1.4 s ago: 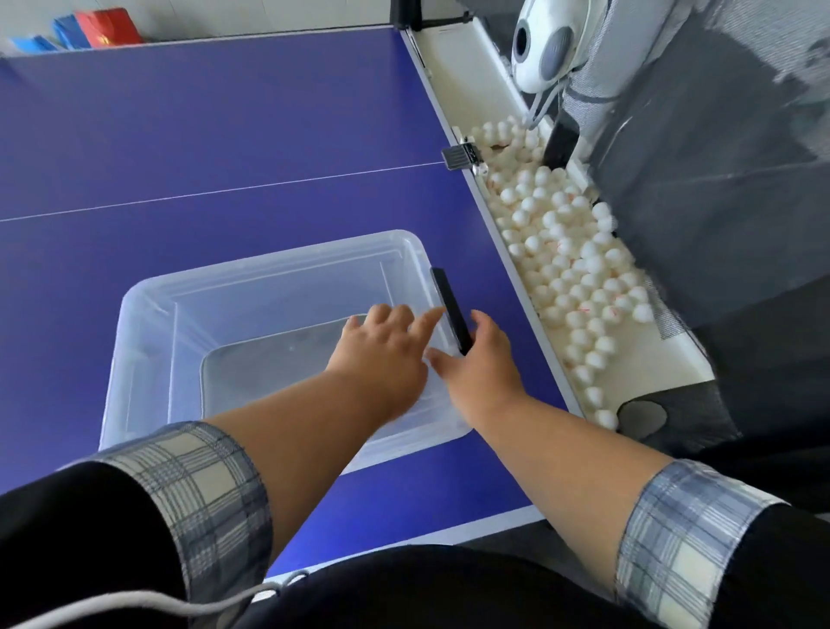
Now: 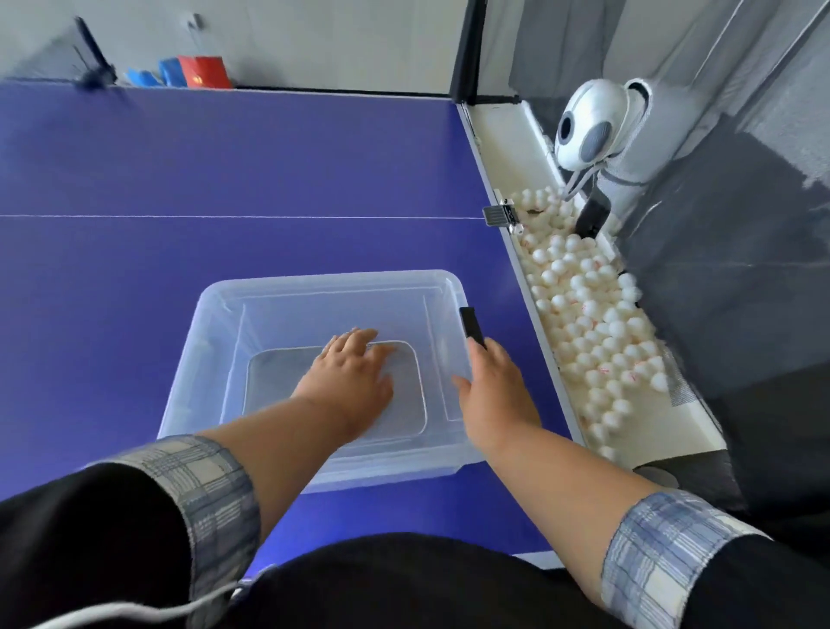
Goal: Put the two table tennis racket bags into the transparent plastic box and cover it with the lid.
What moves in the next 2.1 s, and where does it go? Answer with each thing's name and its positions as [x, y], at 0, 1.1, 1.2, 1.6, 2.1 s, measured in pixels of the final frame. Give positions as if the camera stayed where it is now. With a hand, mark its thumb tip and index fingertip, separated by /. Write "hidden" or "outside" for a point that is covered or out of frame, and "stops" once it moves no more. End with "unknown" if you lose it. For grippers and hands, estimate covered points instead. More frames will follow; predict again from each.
left hand: [390, 372]/[394, 338] [174, 341]/[226, 362] [175, 337]/[228, 360] [204, 338]/[225, 350] [188, 331]/[164, 326]
right hand: [457, 374]/[471, 337] [222, 361]/[262, 312] [218, 361]/[260, 313] [218, 362]/[259, 313] [259, 335]/[291, 290]

